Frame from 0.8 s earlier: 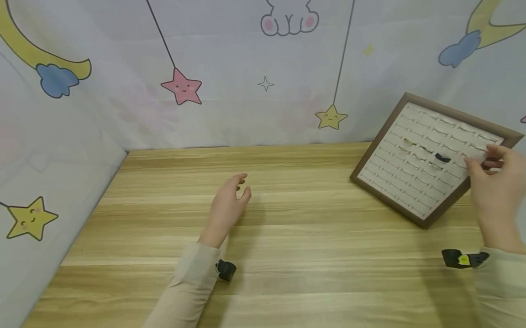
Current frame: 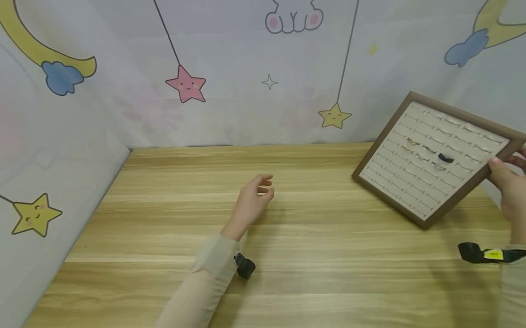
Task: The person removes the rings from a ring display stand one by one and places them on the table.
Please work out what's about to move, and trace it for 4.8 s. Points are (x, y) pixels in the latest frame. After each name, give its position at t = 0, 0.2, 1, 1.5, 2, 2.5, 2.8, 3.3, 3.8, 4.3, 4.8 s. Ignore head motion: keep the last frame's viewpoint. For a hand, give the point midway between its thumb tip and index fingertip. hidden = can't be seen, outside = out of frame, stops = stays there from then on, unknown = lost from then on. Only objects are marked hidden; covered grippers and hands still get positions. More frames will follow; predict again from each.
brown-framed ring display stand: (433, 157) (433, 157) (377, 159) (350, 161) (326, 163) (320, 164) stops
gold ring: (413, 142) (413, 142) (413, 142) (413, 142) (413, 142) (303, 154) (303, 154) (298, 155) (264, 155) (219, 169) hidden
left hand: (269, 182) (276, 180) (285, 166) (298, 159) (301, 156) (300, 156) (299, 157) (295, 158) (260, 154) (217, 168) (200, 183)

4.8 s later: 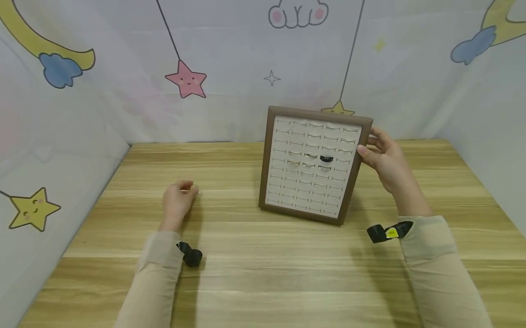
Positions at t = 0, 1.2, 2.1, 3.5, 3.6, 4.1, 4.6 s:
thin gold ring: (293, 163) (293, 163) (293, 163) (295, 165) (295, 165) (273, 161) (230, 163)
left hand: (193, 185) (198, 178) (277, 160) (291, 169) (291, 170) (269, 165) (226, 164)

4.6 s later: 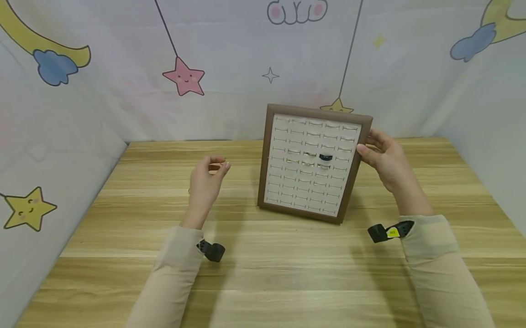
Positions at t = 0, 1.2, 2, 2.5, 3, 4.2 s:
thin gold ring: (228, 162) (181, 192) stops
left hand: (224, 164) (181, 188) (191, 170) (242, 144) (294, 155) (308, 159)

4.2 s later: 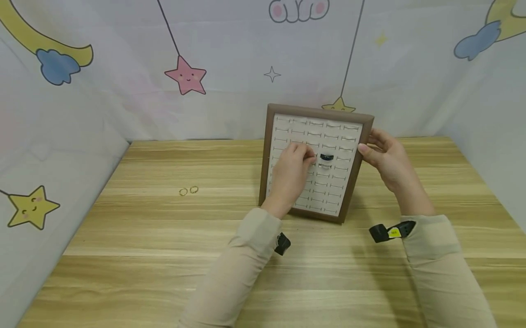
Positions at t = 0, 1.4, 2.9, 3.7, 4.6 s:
dark silver ring: (314, 155) (250, 158) (171, 194) hidden (171, 195)
left hand: (309, 159) (246, 157) (169, 192) (181, 176) (280, 158)

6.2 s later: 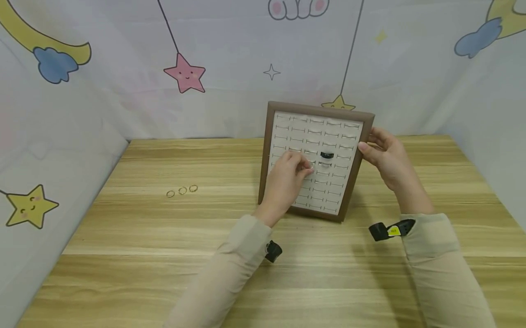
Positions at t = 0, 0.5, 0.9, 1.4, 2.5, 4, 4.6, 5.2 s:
thin pale silver ring: (312, 165) (288, 161) (235, 163) (174, 177) (163, 194) stops
left hand: (306, 170) (284, 163) (235, 163) (175, 176) (163, 193) (253, 152) (311, 157) (323, 161)

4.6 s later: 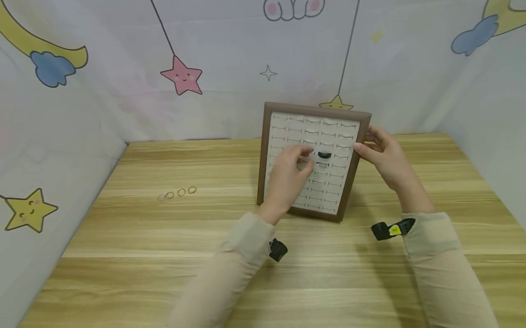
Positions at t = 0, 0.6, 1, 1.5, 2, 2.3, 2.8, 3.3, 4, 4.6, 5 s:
wide black ring: (325, 155) (325, 157) (324, 158) (323, 160) (299, 158) (272, 161) (215, 169) (164, 188) (148, 202) stops
left hand: (308, 157) (321, 161) (321, 162) (319, 165) (296, 159) (270, 160) (214, 169) (164, 185) (149, 200) stops

